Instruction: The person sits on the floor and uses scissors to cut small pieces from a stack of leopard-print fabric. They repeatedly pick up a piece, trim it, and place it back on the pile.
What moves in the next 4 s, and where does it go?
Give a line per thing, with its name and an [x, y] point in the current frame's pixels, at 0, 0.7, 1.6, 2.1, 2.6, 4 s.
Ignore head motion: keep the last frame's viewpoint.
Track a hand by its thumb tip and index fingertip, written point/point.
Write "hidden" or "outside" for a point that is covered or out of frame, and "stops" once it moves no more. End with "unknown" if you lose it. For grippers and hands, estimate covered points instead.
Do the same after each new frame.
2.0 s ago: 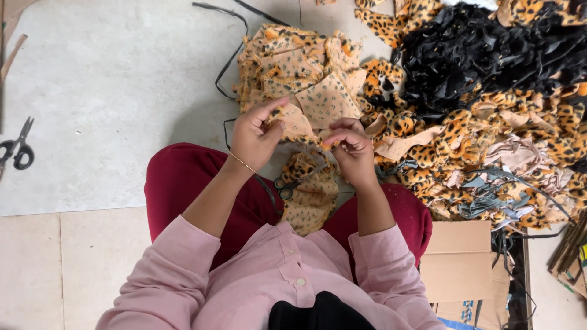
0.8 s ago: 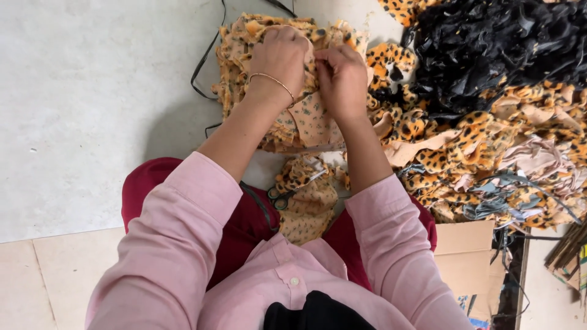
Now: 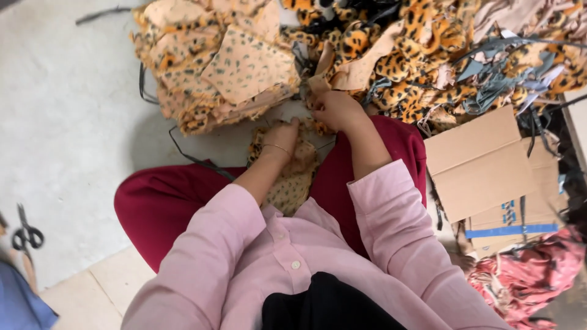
black-handled scissors: [278, 153] [296, 143] [379, 44] [401, 44] [436, 54] [386, 71]
flared leopard-print fabric piece: [360, 68] [360, 68] [361, 67] [362, 66] [372, 44] [354, 53]
left hand: [291, 139]/[294, 131] [281, 124]/[291, 99] outside/[314, 25] [345, 79]/[348, 53] [365, 41]/[356, 39] [348, 56]/[340, 49]
right hand: [316, 116]/[316, 114] [313, 114]/[308, 109] [359, 64]/[364, 51] [389, 37]/[382, 43] [414, 80]/[415, 78] [383, 91]/[379, 84]

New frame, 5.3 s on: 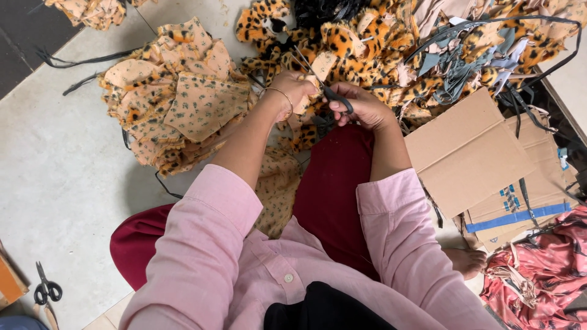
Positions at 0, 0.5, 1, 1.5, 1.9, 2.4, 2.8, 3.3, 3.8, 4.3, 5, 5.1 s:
black-handled scissors: [321, 83] [320, 84] [318, 69] [271, 91] [223, 94] [187, 26] [167, 35] [222, 55] [273, 63] [302, 50] [312, 53] [309, 53]
flared leopard-print fabric piece: [310, 90] [304, 107] [291, 113] [267, 133] [223, 162] [160, 84] [161, 80] [156, 78] [160, 78] [165, 86] [159, 92] [159, 92]
long leopard-print fabric piece: hidden hidden hidden hidden hidden hidden hidden hidden [271, 110] [271, 110] [288, 91] [291, 90]
left hand: [316, 90]/[314, 84] [313, 109]/[310, 104] [289, 109]/[291, 96] [246, 157]/[248, 127] [221, 187]/[223, 162] [126, 89]/[119, 99] [137, 77]/[138, 79] [147, 100]/[134, 84] [147, 98]/[149, 88] [148, 101]/[147, 89] [294, 104]/[280, 102] [293, 99]/[284, 105]
right hand: [326, 105]/[325, 99] [328, 112]/[330, 99] [296, 98]/[308, 78] [263, 128]/[267, 102] [223, 144]/[217, 103] [185, 56]/[183, 30] [180, 55]/[167, 34] [219, 84]/[221, 61] [261, 87]/[267, 69] [289, 75]/[298, 57] [296, 76]/[312, 54] [294, 76]/[310, 54]

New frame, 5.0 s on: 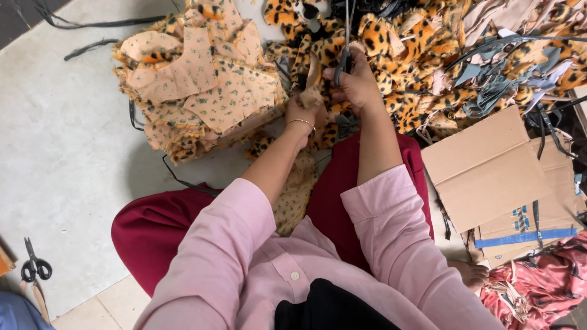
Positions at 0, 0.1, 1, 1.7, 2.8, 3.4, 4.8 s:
black-handled scissors: [346, 48] [343, 47] [341, 80] [310, 73] [307, 78] [308, 79] [309, 57]
long leopard-print fabric piece: [312, 84] [316, 84] [278, 10] [284, 44] [297, 54] [294, 66] [241, 43]
left hand: [317, 99]/[301, 94] [317, 94]/[304, 98] [271, 23]/[274, 15] [295, 53]/[280, 48] [296, 74]/[286, 63] [296, 91]/[297, 72] [243, 29]/[232, 36]
right hand: [327, 70]/[345, 49] [325, 70]/[343, 48] [352, 108]/[335, 102] [315, 91]/[302, 90] [303, 101]/[302, 96] [304, 103]/[308, 101] [278, 81]/[296, 61]

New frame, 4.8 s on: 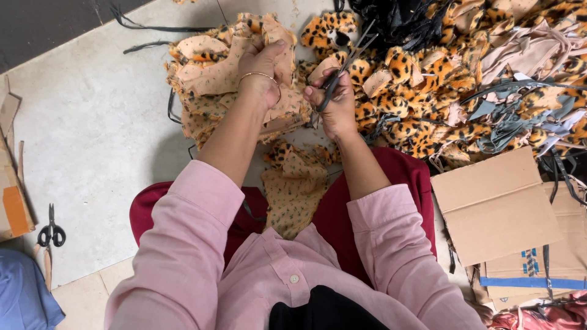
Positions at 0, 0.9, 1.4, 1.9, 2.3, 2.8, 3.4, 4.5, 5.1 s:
black-handled scissors: [338, 73] [300, 89] [293, 77] [379, 66] [380, 64] [377, 103] [335, 159] [331, 151] [328, 150]
long leopard-print fabric piece: [281, 53] [277, 61] [281, 61] [278, 66] stops
short leopard-print fabric piece: [326, 68] [326, 68] [326, 68] [336, 68] [341, 74] [331, 83] [314, 112] [312, 125] [310, 131]
left hand: [284, 42]/[273, 47] [267, 35]/[256, 18] [262, 45]/[267, 39] [336, 94]/[333, 80] [343, 75]/[335, 88] [311, 77]/[317, 58] [312, 109]/[311, 106] [327, 128]/[317, 116] [320, 129]/[319, 125]
right hand: [307, 90]/[326, 76] [281, 90]/[299, 76] [278, 89]/[292, 75] [350, 79]/[369, 73] [355, 77]/[368, 72] [364, 127]/[360, 116] [332, 177]/[323, 170] [319, 164]/[324, 165] [316, 167]/[322, 167]

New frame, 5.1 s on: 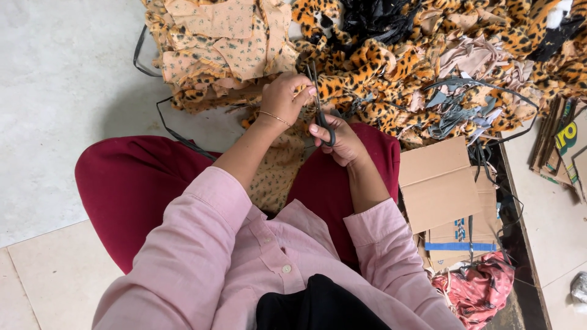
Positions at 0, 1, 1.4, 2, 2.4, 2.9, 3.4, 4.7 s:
black-handled scissors: [319, 110] [325, 110] [307, 134] [313, 114] [311, 114] [314, 113] [324, 113] [375, 115]
short leopard-print fabric piece: [304, 90] [284, 79] [287, 76] [296, 97] [295, 99] [294, 107] [198, 12] hidden
left hand: [314, 88]/[312, 85] [297, 79]/[283, 64] [279, 74]/[274, 58] [291, 101]/[285, 73] [290, 106]/[285, 85] [289, 114]/[287, 92] [219, 25]/[208, 12] [332, 115]/[331, 98]
right hand: [307, 125]/[310, 128] [323, 123]/[309, 126] [305, 138]/[293, 147] [304, 131]/[303, 134] [299, 135]/[304, 137] [303, 130]/[308, 133] [314, 121]/[315, 127] [384, 105]/[369, 105]

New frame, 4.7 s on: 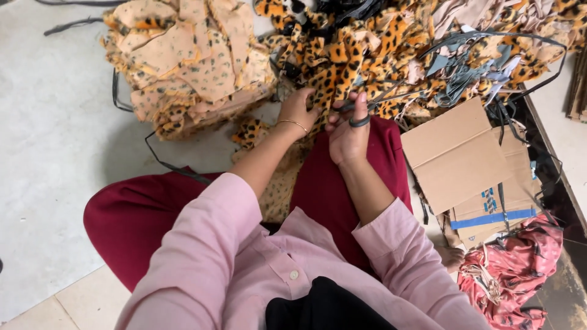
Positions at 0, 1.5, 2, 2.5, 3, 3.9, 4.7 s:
black-handled scissors: [360, 107] [312, 116] [304, 119] [301, 122] [302, 119] [315, 114] [294, 146]
leopard-print fabric strip: [327, 96] [288, 90] [283, 93] [276, 108] [285, 115] [262, 118] [257, 125]
left hand: [319, 111]/[315, 92] [302, 83]/[299, 72] [285, 99]/[280, 99] [291, 108]/[283, 106] [298, 117]/[289, 112] [267, 121]/[264, 117] [253, 140]/[235, 123]
right hand: [366, 95]/[352, 97] [302, 134]/[294, 125] [294, 141]/[292, 138] [290, 148]/[293, 144] [290, 145]/[294, 141] [309, 125]/[297, 119] [304, 150]/[282, 161]

